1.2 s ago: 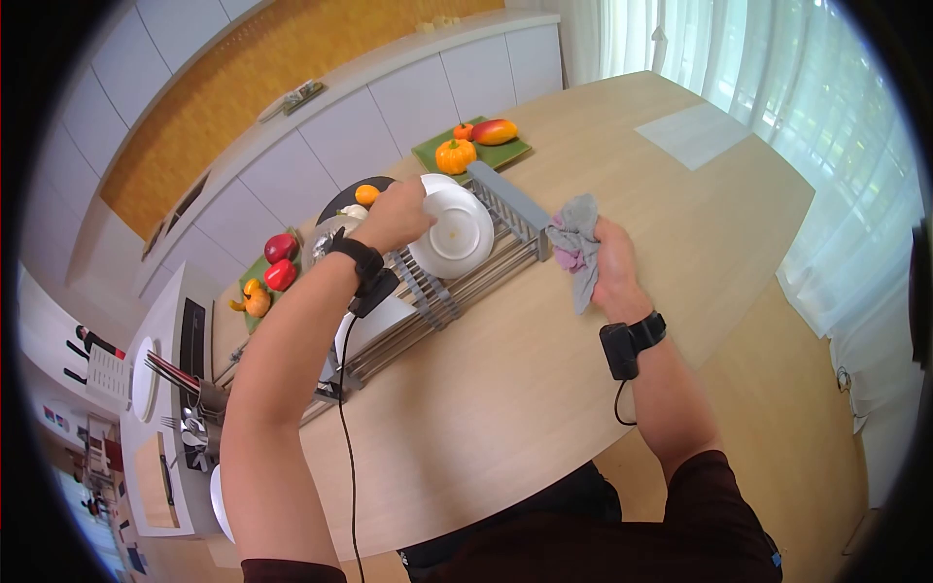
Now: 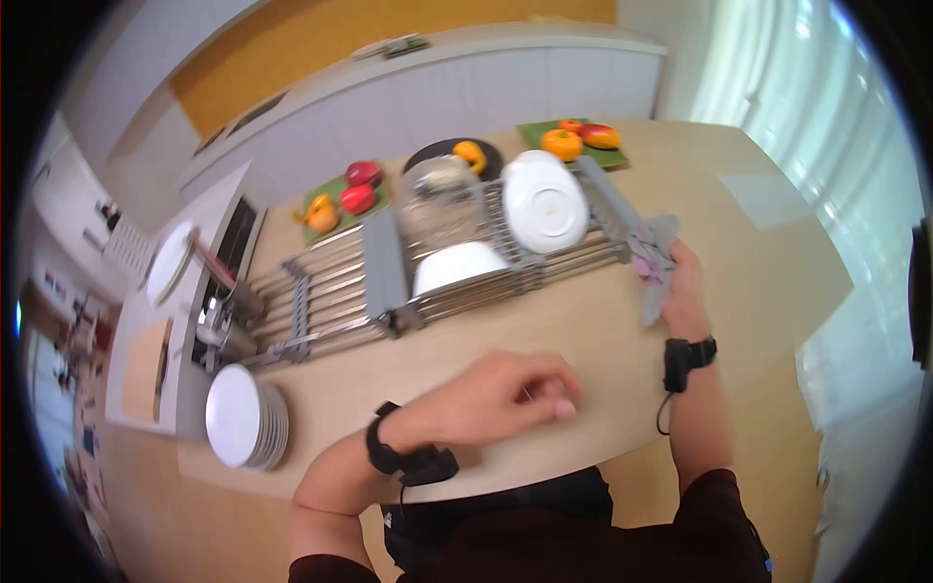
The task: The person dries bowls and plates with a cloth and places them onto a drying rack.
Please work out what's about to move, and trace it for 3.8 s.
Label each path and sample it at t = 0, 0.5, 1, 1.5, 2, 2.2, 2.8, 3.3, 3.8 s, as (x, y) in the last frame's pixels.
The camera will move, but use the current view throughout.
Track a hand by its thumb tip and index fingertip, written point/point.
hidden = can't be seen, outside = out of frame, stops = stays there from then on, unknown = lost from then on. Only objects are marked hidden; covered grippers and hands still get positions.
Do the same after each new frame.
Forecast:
gray and pink cloth: (653, 262) (420, 364) (384, 378) (415, 368) (424, 367) (419, 361) (432, 363) stops
left hand: (565, 411)/(571, 393) (454, 403)/(475, 407) (433, 377)/(446, 388) (435, 382)/(450, 384) (436, 385)/(448, 406) (436, 384)/(443, 406) (441, 391)/(452, 406) stops
right hand: (662, 233)/(647, 229) (425, 361)/(410, 353) (383, 374)/(379, 363) (419, 361)/(413, 353) (431, 355)/(427, 351) (427, 346)/(418, 340) (439, 350)/(428, 345) (443, 348)/(432, 343) (436, 354)/(429, 343)

